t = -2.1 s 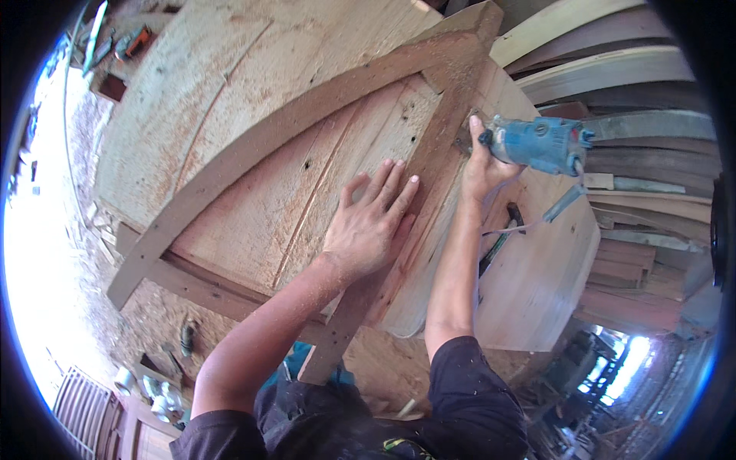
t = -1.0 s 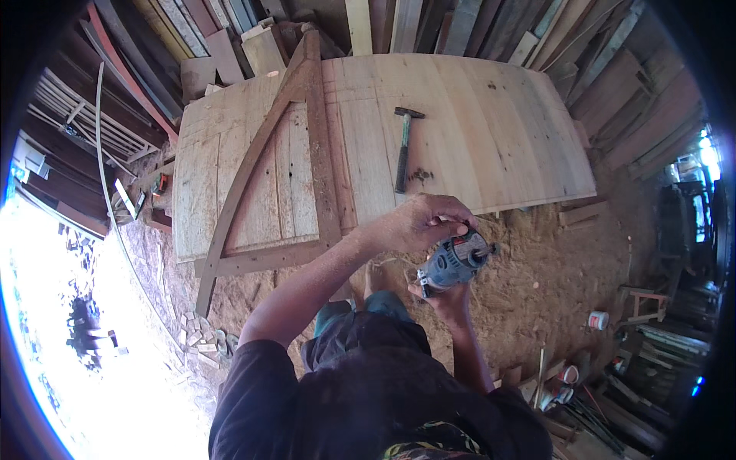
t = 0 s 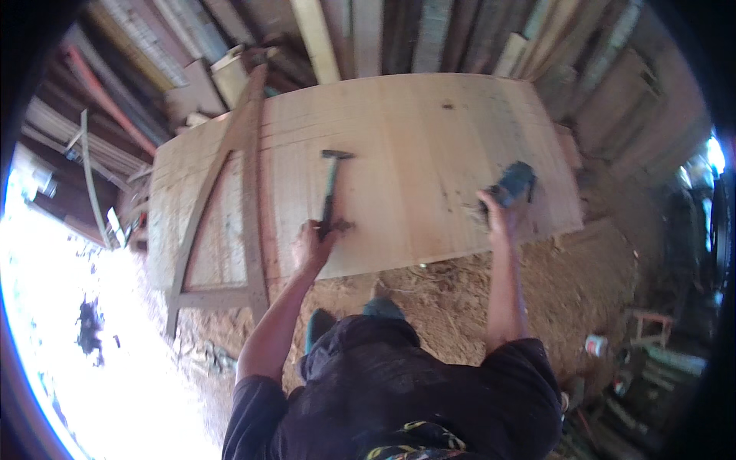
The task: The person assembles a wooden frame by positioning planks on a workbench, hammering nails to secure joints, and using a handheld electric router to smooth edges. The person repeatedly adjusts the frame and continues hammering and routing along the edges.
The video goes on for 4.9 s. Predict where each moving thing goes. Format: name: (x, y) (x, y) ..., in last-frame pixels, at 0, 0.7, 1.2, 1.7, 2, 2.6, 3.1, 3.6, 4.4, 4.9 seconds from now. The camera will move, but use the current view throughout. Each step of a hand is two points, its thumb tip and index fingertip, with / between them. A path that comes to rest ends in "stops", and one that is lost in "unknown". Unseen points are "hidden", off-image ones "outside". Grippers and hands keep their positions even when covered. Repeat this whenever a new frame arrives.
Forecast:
hammer with green and black handle: (330, 187) (379, 190) (382, 195) (382, 195) (382, 195) (382, 195) (382, 190) (352, 193) (213, 282) (205, 278)
curved triangular wooden frame: (251, 201) (251, 201) (251, 201) (251, 208) (253, 208) (224, 216) (194, 241) (270, 276) (291, 302) (288, 303)
left hand: (335, 234)/(319, 225) (414, 232)/(397, 234) (327, 259)/(324, 250) (260, 303)/(254, 271) (259, 298)/(259, 276) (246, 300)/(242, 265) (179, 301)/(169, 287) (169, 327)/(187, 313) (206, 311)/(226, 308) (205, 311)/(226, 308)
right hand: (483, 192)/(491, 190) (496, 190)/(504, 191) (489, 227)/(498, 226) (303, 265)/(303, 272) (308, 265)/(304, 269) (387, 235)/(406, 221) (394, 219)/(400, 218) (372, 229)/(375, 223) (248, 275)/(224, 271) (247, 273)/(221, 270)

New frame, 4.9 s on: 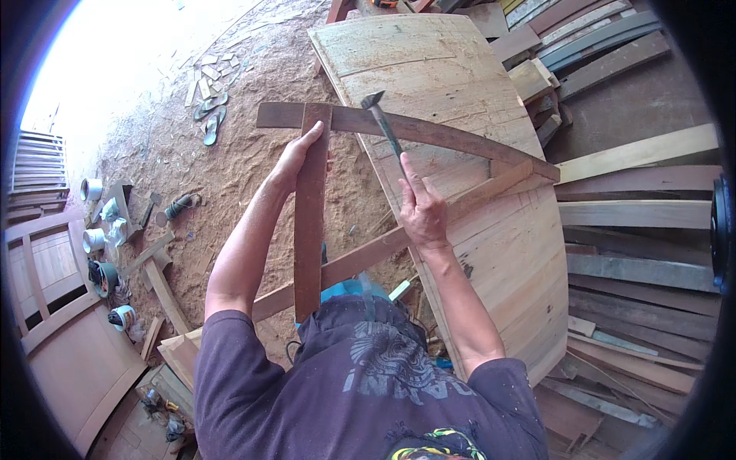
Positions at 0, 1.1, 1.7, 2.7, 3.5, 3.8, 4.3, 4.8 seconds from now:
hammer with green and black handle: (390, 136) (509, 179) (516, 185) (413, 215) (396, 212) (397, 205) stops
curved triangular wooden frame: (385, 245) (421, 223) (419, 221) (341, 269) (313, 270) stops
left hand: (320, 125)/(328, 150) (309, 119)/(314, 144) (305, 112)/(311, 137) (178, 242)/(193, 259) (186, 219)/(196, 238) (189, 215)/(198, 233) stops
right hand: (403, 185)/(403, 155) (494, 200)/(511, 189) (500, 205)/(516, 199) (383, 248)/(390, 248) (402, 249)/(411, 222) (405, 243)/(411, 216) stops

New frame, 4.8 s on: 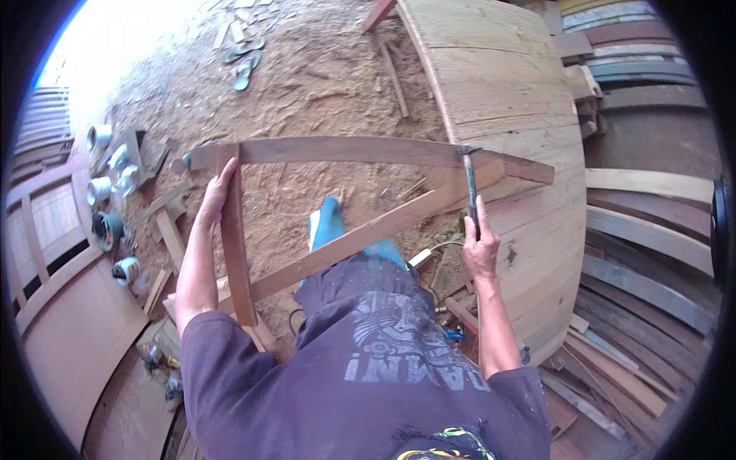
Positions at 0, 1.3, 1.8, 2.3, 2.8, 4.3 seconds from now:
hammer with green and black handle: (471, 186) (356, 164) (434, 197) (523, 324) (471, 391) (445, 278)
curved triangular wooden frame: (368, 235) (355, 237) (378, 214) (513, 194) (494, 306) (496, 213)
left hand: (230, 160)/(237, 183) (235, 154)/(242, 175) (192, 126)/(206, 142) (426, 158)/(452, 16) (395, 326)/(449, 330) (455, 123)/(453, 104)
right hand: (464, 218)/(476, 194) (378, 200)/(371, 172) (413, 233)/(421, 236) (495, 312)/(486, 315) (443, 397)/(447, 377) (424, 260)/(418, 266)

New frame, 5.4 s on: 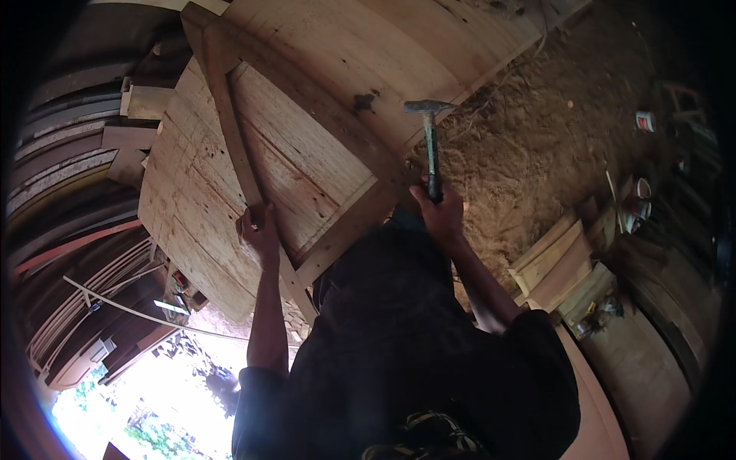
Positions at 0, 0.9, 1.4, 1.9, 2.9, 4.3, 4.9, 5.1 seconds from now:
hammer with green and black handle: (432, 147) (431, 161) (372, 199) (374, 199) (378, 130) (255, 35) (254, 41) (280, 35)
curved triangular wooden frame: (322, 109) (325, 116) (322, 115) (325, 116) (289, 88) (314, 78) (318, 82) (330, 96)
left hand: (270, 205)/(249, 207) (266, 204)/(246, 206) (267, 203)/(247, 207) (269, 203)/(248, 207) (245, 120)/(224, 123) (255, 107)/(230, 99) stops
right hand: (412, 189)/(424, 182) (422, 200)/(437, 182) (403, 236)/(398, 207) (404, 235)/(400, 206) (390, 162)/(402, 150) (291, 48)/(264, 30) (287, 53)/(267, 32) (311, 58)/(305, 32)

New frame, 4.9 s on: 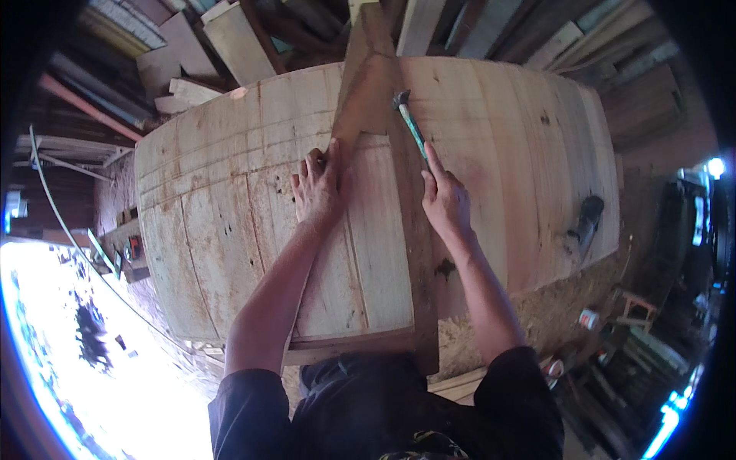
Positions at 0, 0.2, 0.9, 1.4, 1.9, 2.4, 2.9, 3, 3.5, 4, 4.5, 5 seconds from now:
hammer with green and black handle: (413, 129) (450, 165) (469, 344) (408, 351) (418, 344) (441, 313) (452, 314) (436, 318) (448, 274) (439, 267) (442, 262) (444, 259)
curved triangular wooden frame: (414, 201) (409, 216) (397, 243) (389, 229) (407, 226) (417, 241) (416, 246) (417, 246) (421, 245) (420, 250) (419, 252) (424, 256)
left hand: (345, 171)/(332, 140) (344, 166)/(330, 138) (366, 334)/(368, 294) (348, 320)/(359, 294) (354, 318)/(372, 295) (362, 320)/(384, 297) (364, 319)/(384, 295) (363, 321)/(382, 298) (370, 323)/(387, 299) (374, 327)/(388, 302) (372, 325)/(384, 300) (367, 325)/(383, 299)
right hand: (426, 169)/(433, 137) (451, 207)/(466, 181) (454, 362)/(456, 357) (409, 362)/(416, 344) (419, 355)/(425, 340) (442, 329)/(446, 324) (440, 335)/(446, 330) (438, 333)/(445, 328) (444, 294)/(454, 270) (440, 285)/(450, 263) (445, 284)/(453, 258) (439, 283)/(447, 258)

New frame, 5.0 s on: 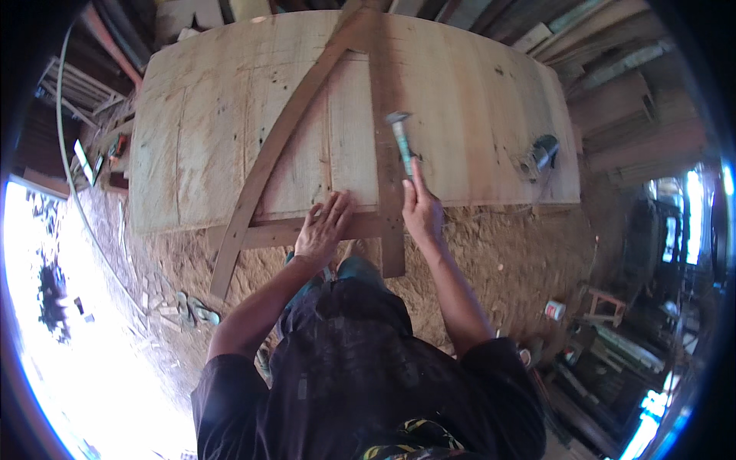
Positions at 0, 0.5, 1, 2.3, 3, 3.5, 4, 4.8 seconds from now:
blue handheld electric router: (539, 156) (539, 156) (536, 148) (458, 289) (456, 266) (464, 219) (450, 222) (450, 213)
hammer with green and black handle: (404, 147) (485, 132) stops
curved triangular wooden frame: (385, 136) (393, 124) (386, 120) (404, 168) (404, 168) (404, 168) (389, 163) (387, 150)
left hand: (328, 232)/(345, 201) (320, 231)/(342, 200) (307, 243)/(327, 199) (480, 261)/(479, 251) (477, 239)/(476, 229) (371, 130)/(351, 116) (377, 99)/(363, 79) (379, 106)/(368, 85)
right hand: (400, 183)/(407, 159) (476, 136)/(477, 140) (516, 140)/(515, 144) (411, 313)/(422, 286) (413, 296)/(424, 264) (429, 233)/(431, 210) (399, 222)/(425, 194) (398, 212)/(426, 189)

